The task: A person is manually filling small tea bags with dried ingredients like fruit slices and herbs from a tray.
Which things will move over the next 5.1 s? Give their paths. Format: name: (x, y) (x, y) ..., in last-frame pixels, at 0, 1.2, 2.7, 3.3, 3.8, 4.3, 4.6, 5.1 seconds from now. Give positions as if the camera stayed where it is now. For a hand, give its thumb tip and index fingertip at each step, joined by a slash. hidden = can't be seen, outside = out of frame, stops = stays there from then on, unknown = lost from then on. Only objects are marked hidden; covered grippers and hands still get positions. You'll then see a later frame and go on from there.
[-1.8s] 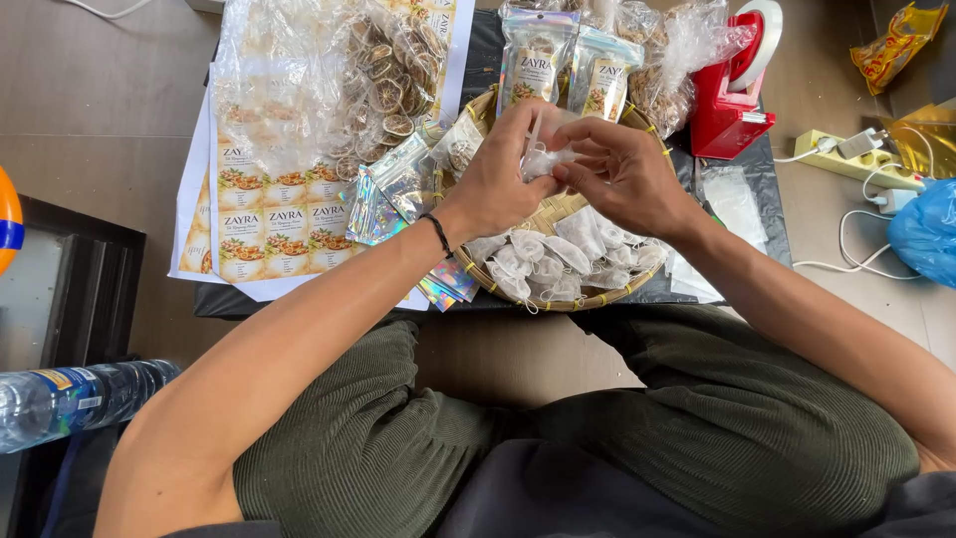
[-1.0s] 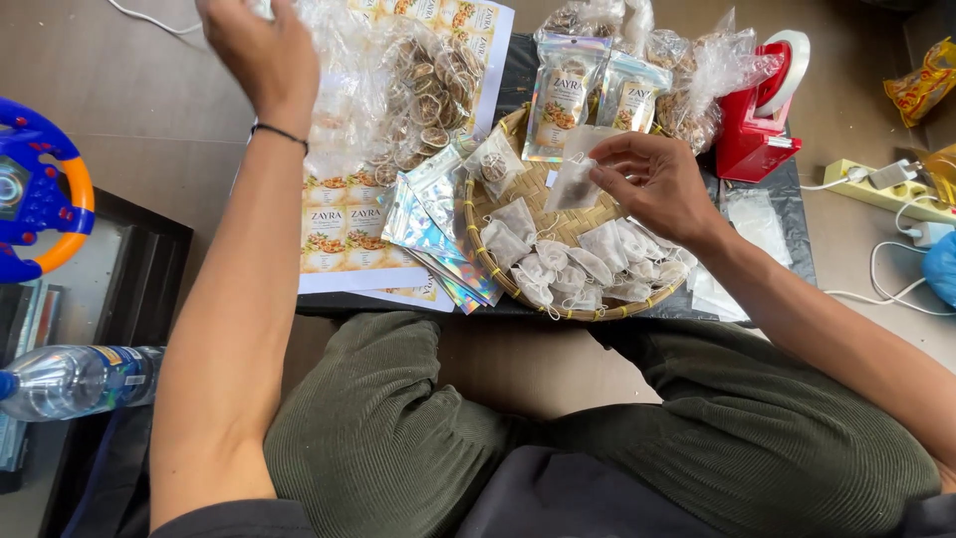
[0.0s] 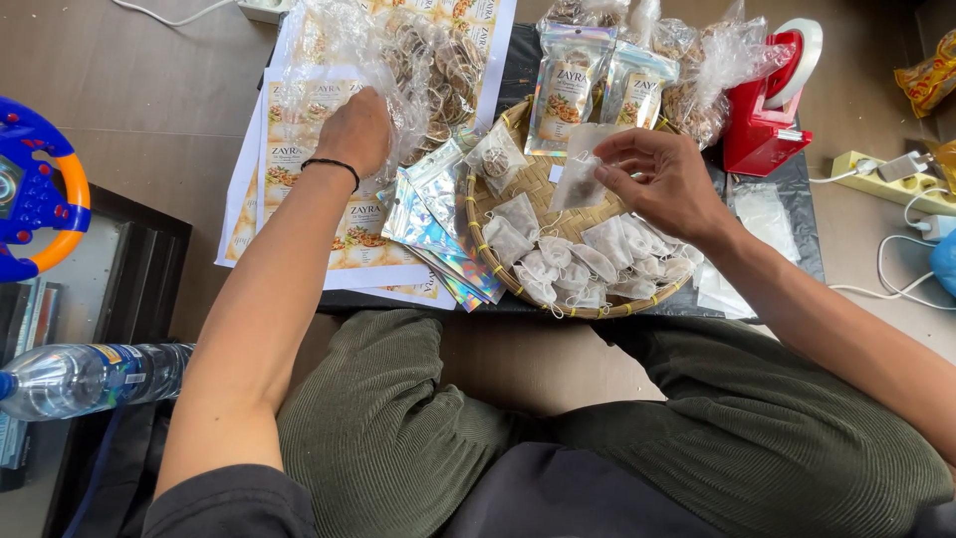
dried citrus slice: hidden (587, 157) (606, 142) (606, 156) (600, 171) (594, 179) (596, 184) (590, 190)
left hand: (371, 135)/(375, 124) (574, 157)/(575, 159) (566, 193)/(577, 148) (564, 197)/(581, 153) (564, 197)/(581, 158) stops
right hand: (597, 173)/(594, 157) (601, 173)/(595, 151) (616, 139)/(618, 142) (626, 150)/(621, 155) (618, 163)/(613, 169) (613, 168)/(609, 170) (613, 175)/(609, 179) (604, 181)/(606, 175)

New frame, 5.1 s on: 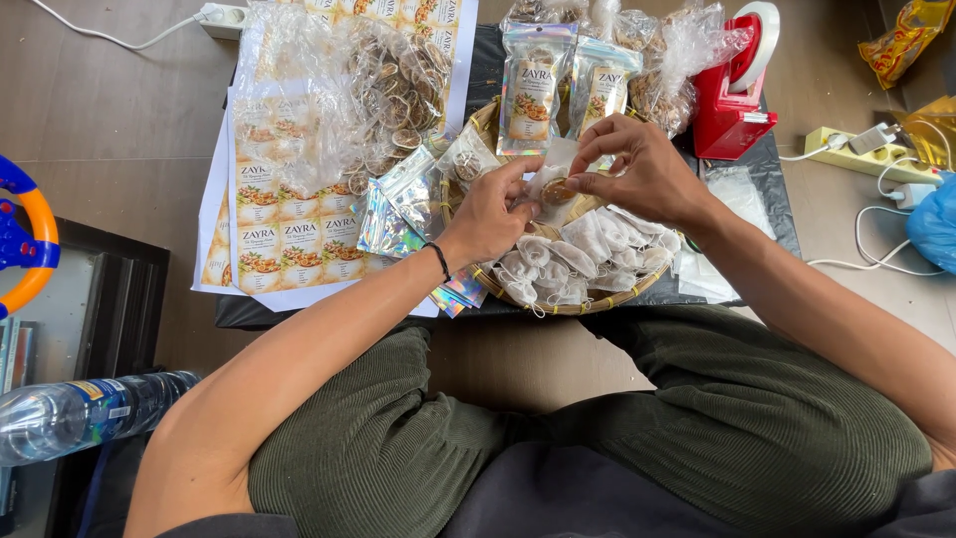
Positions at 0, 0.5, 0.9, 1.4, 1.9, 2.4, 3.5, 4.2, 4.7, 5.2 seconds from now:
left hand: (536, 201)/(554, 163) (540, 200)/(556, 165) (550, 188)/(558, 169) (550, 188)/(557, 170) (557, 187)/(562, 171) (547, 169)/(556, 167) (544, 166)/(546, 167) (544, 167)/(546, 168) (544, 166)/(548, 165) (539, 160)/(542, 162)
right hand: (572, 182)/(573, 176) (565, 193)/(562, 175) (564, 185)/(552, 152) (564, 188)/(557, 175) (564, 191)/(559, 188) (561, 186)/(554, 171) (568, 163)/(566, 153) (572, 166)/(570, 155) (571, 169)/(571, 155) (576, 171)/(573, 146)

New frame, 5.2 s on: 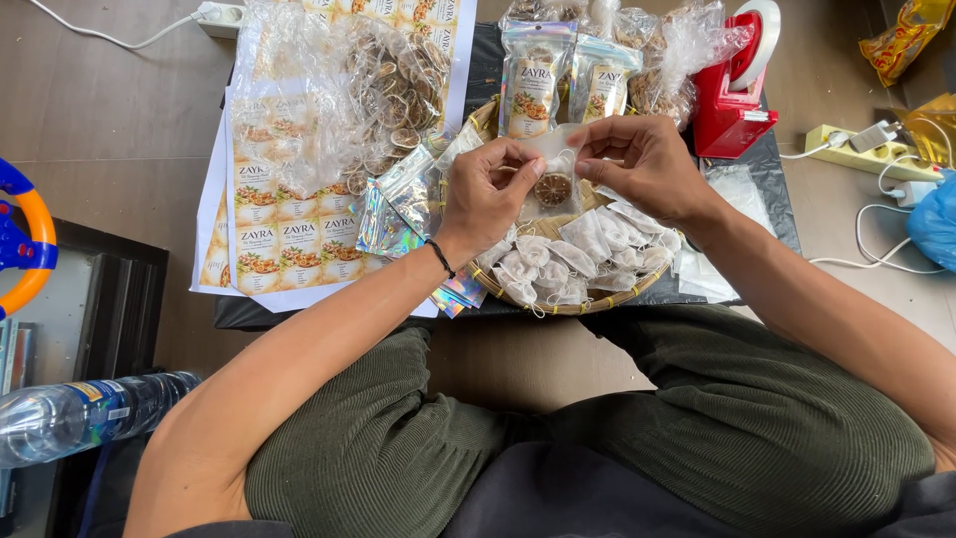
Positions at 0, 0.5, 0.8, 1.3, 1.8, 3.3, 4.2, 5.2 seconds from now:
right hand: (575, 170)/(571, 145) (583, 170)/(569, 152) (569, 167)/(566, 155) (566, 164)/(564, 159) (571, 162)/(571, 146) (583, 163)/(577, 165) (577, 171)/(576, 163) (574, 186)/(577, 172)

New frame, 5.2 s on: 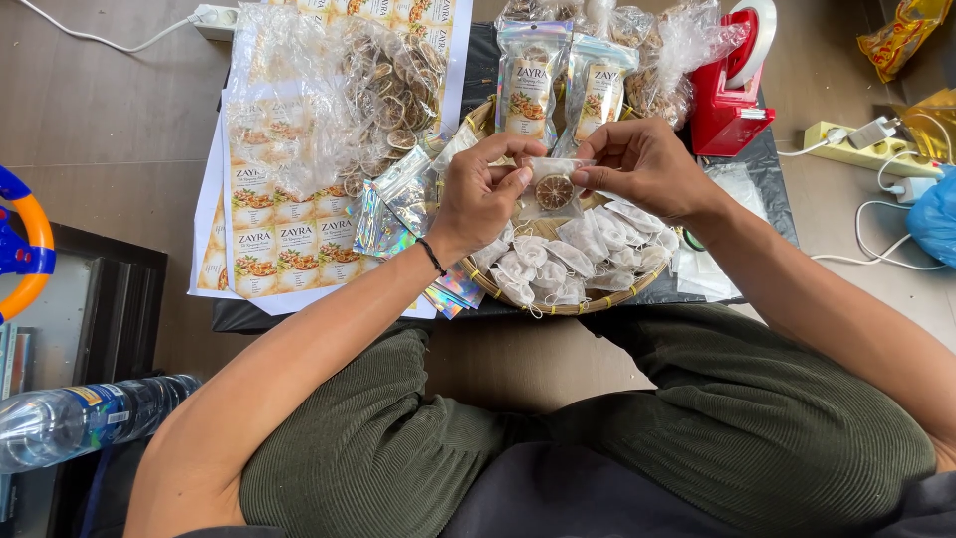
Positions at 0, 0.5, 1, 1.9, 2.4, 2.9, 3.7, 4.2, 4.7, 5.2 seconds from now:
dried citrus slice: (553, 191) (554, 207) (552, 211) (553, 205) (557, 205) (551, 207) stops
strip of clear adhesive tape: hidden hidden hidden (763, 92) (765, 100) (776, 88) (770, 131) (768, 130) (769, 125) (759, 128)
left hand: (523, 170)/(545, 152) (552, 180)/(558, 169) (554, 190)/(562, 182) (552, 183)/(550, 187) (556, 185)/(554, 189) (550, 187)/(549, 192) stops
right hand: (571, 185)/(574, 171) (567, 195)/(570, 183) (569, 200)/(565, 183) (779, 78)/(781, 92) (775, 76)/(780, 93) (790, 81)/(793, 95) (777, 138)/(795, 145) (768, 148)/(785, 127) (773, 114)/(777, 138) (758, 116)/(761, 130)

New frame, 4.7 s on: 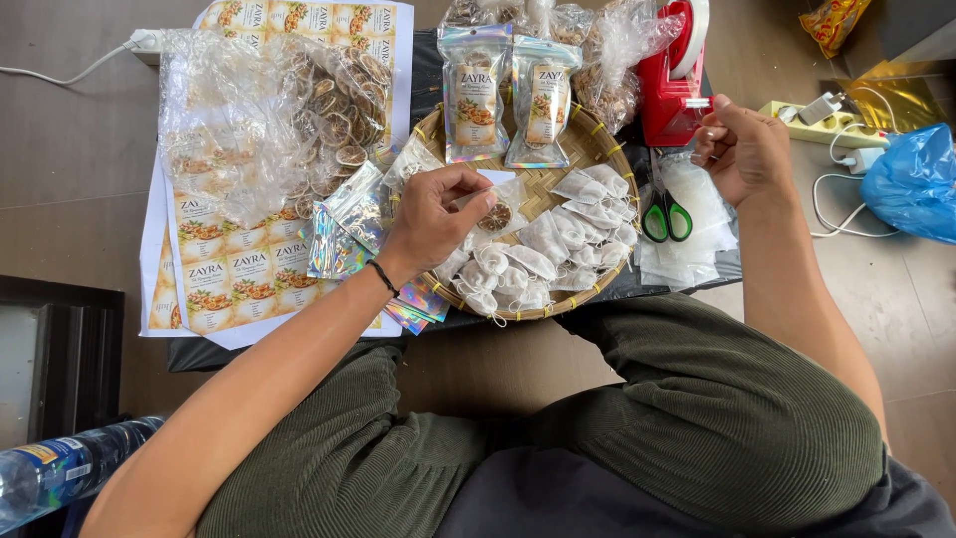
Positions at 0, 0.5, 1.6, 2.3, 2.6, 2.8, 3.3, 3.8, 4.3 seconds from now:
strip of clear adhesive tape: (710, 114) (701, 117) (694, 124) (703, 124) (644, 111) (551, 153) (495, 190) (505, 189) (501, 195)
left hand: (492, 196)/(492, 200) (491, 196)/(490, 203) (490, 194)/(489, 199) (487, 188)/(487, 198) (480, 180)/(485, 175) (483, 179)/(486, 168) (489, 185)/(477, 167) (496, 188)/(470, 183) (501, 194)/(486, 193)
right hand: (713, 102)/(719, 126) (699, 105)/(704, 119) (692, 115)/(707, 126) (704, 121)/(706, 131) (647, 112)/(650, 108) (560, 160)/(548, 154) (502, 198)/(483, 179) (514, 206)/(493, 177) (511, 218)/(489, 182)

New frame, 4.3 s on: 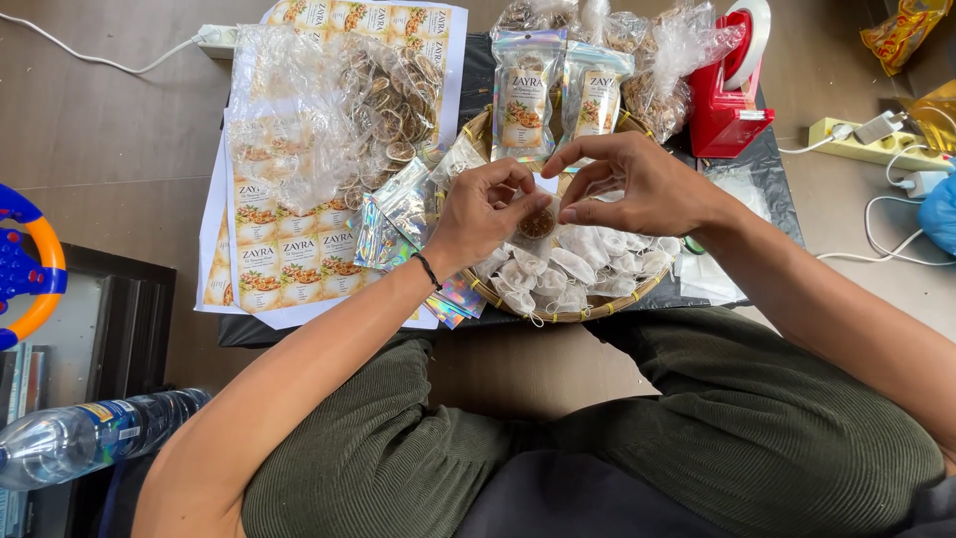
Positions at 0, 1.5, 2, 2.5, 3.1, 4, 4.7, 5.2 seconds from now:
small clear plastic sachet with tea bag: (536, 221) (546, 220) (547, 219) (546, 219) (544, 215) (537, 203) (532, 198) (542, 205)
dried citrus slice: (536, 223) (547, 222) (549, 221) (548, 222) (545, 216) (538, 209) (529, 201) (542, 211)
left hand: (549, 194)/(534, 192) (536, 192)/(542, 202) (533, 195)/(544, 199) (536, 198)/(547, 200) (535, 193)/(544, 197) (525, 187)/(531, 194) (516, 178)/(522, 183) (533, 189)/(537, 197)
right hand: (562, 217)/(541, 181) (568, 217)/(543, 191) (563, 218)/(556, 206) (564, 216)/(557, 214) (567, 215)/(561, 213) (571, 202)/(555, 190) (579, 184)/(571, 151) (578, 197)/(562, 187)

